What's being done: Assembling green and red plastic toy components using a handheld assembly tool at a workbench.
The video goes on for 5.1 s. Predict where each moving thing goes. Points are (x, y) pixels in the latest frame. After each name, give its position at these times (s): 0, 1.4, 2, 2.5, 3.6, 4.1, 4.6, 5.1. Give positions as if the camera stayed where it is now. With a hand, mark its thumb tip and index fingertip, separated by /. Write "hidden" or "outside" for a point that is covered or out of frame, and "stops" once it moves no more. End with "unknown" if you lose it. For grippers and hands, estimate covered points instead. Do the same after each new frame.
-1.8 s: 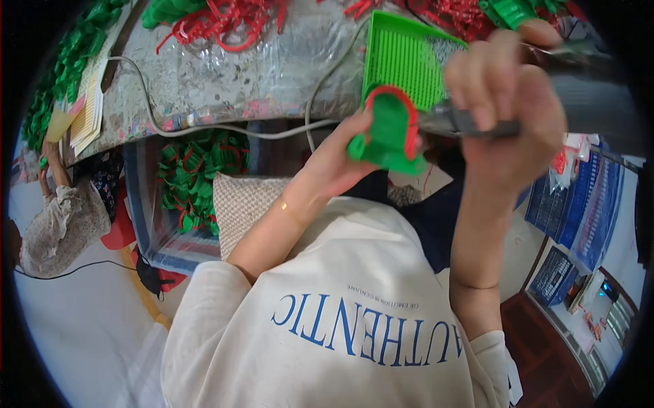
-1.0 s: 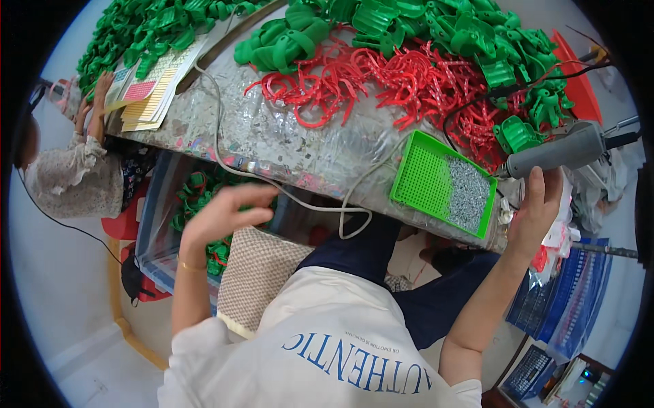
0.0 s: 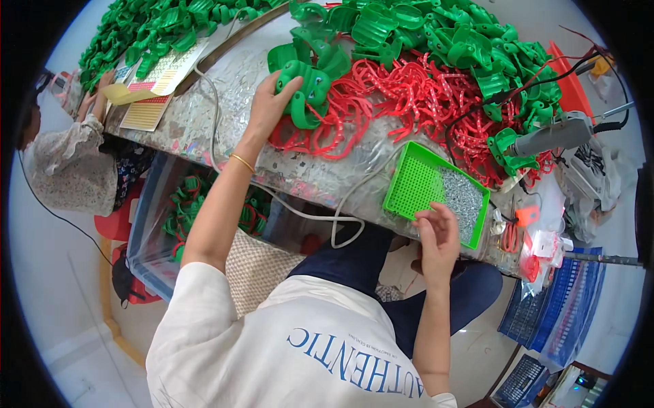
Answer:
stack of green plastic shells: (305, 80) (284, 82) stops
green plastic toy shell: hidden (349, 216) (330, 216) (340, 216) (351, 225) (387, 252) (413, 255) (429, 247)
red U-shaped teeth strip: hidden hidden hidden hidden (371, 206) (399, 230) (430, 219) (443, 216)
left hand: (300, 82)/(296, 76) (310, 210)/(343, 197) (301, 204)/(344, 198) (317, 205)/(351, 203) (333, 216)/(370, 211) (363, 237)/(405, 234) (397, 266)/(416, 228) (420, 259)/(429, 222)
right hand: (422, 222)/(431, 204) (344, 251)/(350, 242) (355, 245)/(356, 234) (364, 136)/(368, 131) (354, 229)/(358, 213) (425, 241)/(426, 232) (439, 249)/(439, 245) (447, 246)/(446, 241)

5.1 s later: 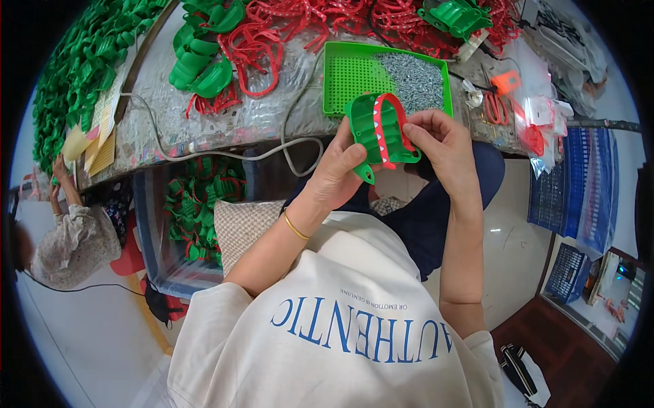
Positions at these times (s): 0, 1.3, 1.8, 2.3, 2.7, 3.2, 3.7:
gray electric screwdriver: (450, 1) (450, 1) (502, 11) (455, 31) (433, 32) (431, 35) (461, 54)
green plastic toy shell: (378, 133) (367, 153) (371, 155) (370, 153) stops
red U-shaped teeth strip: (388, 98) (367, 120) (375, 125) (372, 123) (370, 125) stops
left hand: (363, 147)/(375, 109) (347, 145)/(383, 138) (349, 143)/(387, 138) (345, 140)/(389, 144) (344, 142)/(388, 145) stops
right hand: (407, 127)/(407, 123) (493, 56)/(500, 50) (496, 19)/outside (407, 26)/(411, 19) (391, 30)/(394, 27) (388, 32)/(393, 29) (408, 45)/(405, 37)

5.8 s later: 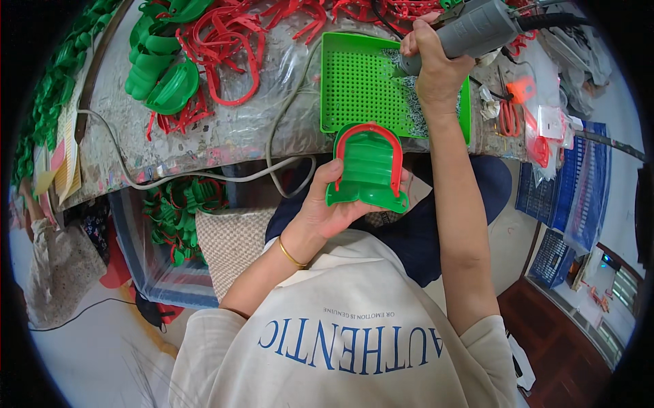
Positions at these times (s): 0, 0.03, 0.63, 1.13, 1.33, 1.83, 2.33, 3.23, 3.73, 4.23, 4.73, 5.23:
gray electric screwdriver: (468, 35) (469, 35) (537, 188) (521, 221) (512, 215) (511, 222) (505, 47) (474, 45) (472, 44) (527, 84) (453, 311) (455, 268)
green plastic toy shell: (368, 169) (368, 169) (367, 166) (369, 170) (369, 172) (367, 176) (365, 176) (359, 167) (360, 165) (362, 163) (367, 185) (363, 187)
red U-shaped teeth strip: (368, 128) (368, 128) (368, 126) (370, 130) (371, 131) (367, 136) (368, 134) (360, 126) (362, 125) (362, 123) (358, 137) (354, 137)
left hand: (337, 156)/(390, 152) (337, 156)/(390, 152) (337, 152)/(388, 148) (339, 156)/(386, 151) (341, 158)/(386, 152) (335, 161)/(382, 155) (334, 165)/(388, 158) (320, 147)/(383, 148) (321, 145)/(383, 149) (323, 139)/(386, 143) (332, 151)/(385, 146) (337, 147)/(382, 144)
right hand: (415, 22)/(421, 18) (415, 22)/(422, 18) (510, 131)/(494, 100) (476, 157)/(465, 121) (472, 157)/(463, 129) (452, 185)/(453, 162) (441, 25)/(443, 19) (423, 29)/(430, 25) (423, 29)/(428, 25) (533, 76)/(522, 46) (413, 153)/(394, 109) (396, 154)/(390, 136)

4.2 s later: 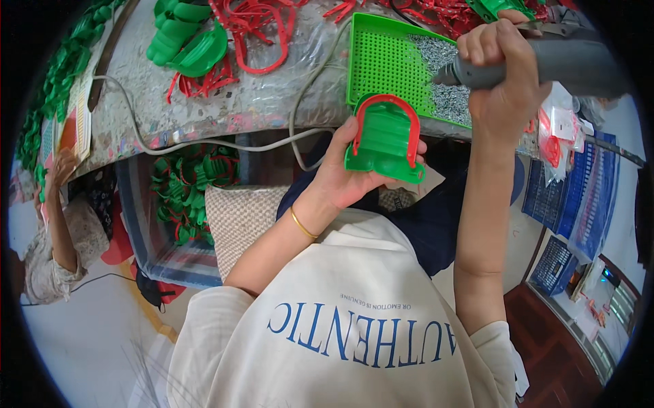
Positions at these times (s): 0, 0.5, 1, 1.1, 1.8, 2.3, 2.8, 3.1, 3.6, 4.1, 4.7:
gray electric screwdriver: (547, 63) (530, 208) (521, 174) (529, 157) hidden hidden hidden hidden hidden hidden hidden
green plastic toy shell: (385, 138) (389, 161) (385, 162) (385, 162) (217, 188) (196, 193) hidden hidden hidden hidden hidden
red U-shaped teeth strip: (387, 99) (383, 112) (379, 111) (377, 111) (219, 162) (194, 181) hidden hidden hidden hidden hidden
small white cloth wad: (505, 99) (505, 99) (505, 99) (505, 99) (505, 99) (501, 90) (499, 92) (497, 83) (457, 68) (462, 78) (461, 60)
left hand: (349, 110)/(408, 121) (357, 122)/(407, 124) (363, 118)/(405, 123) (364, 118)/(403, 123) (191, 179)/(219, 166) (176, 192)/(189, 179) (207, 194)/(211, 190) (279, 152)/(282, 145) (354, 102)/(348, 76) (361, 109)/(349, 78) (364, 109)/(350, 76)
right hand: (550, 65)/(540, 38) (454, 106)/(436, 66) (436, 108)/(430, 93) (417, 119)/(423, 100) unknown

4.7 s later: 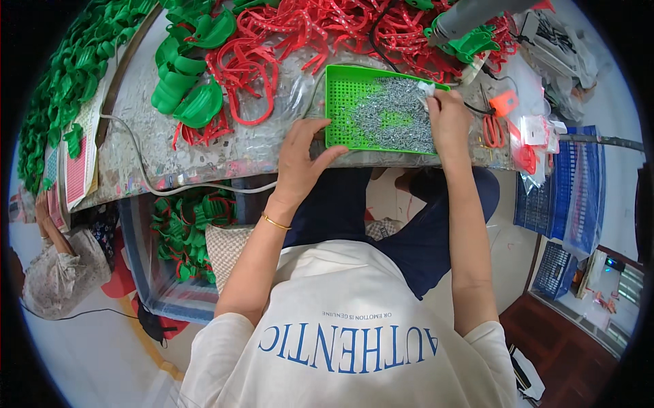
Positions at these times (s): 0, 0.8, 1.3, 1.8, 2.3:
small white cloth wad: (426, 93) (386, 104) (354, 92) (365, 128) (343, 122)
right hand: (431, 98)/(434, 93) (396, 113)/(393, 105) (368, 100)/(365, 90) (378, 131)/(374, 123) (356, 129)/(354, 121)

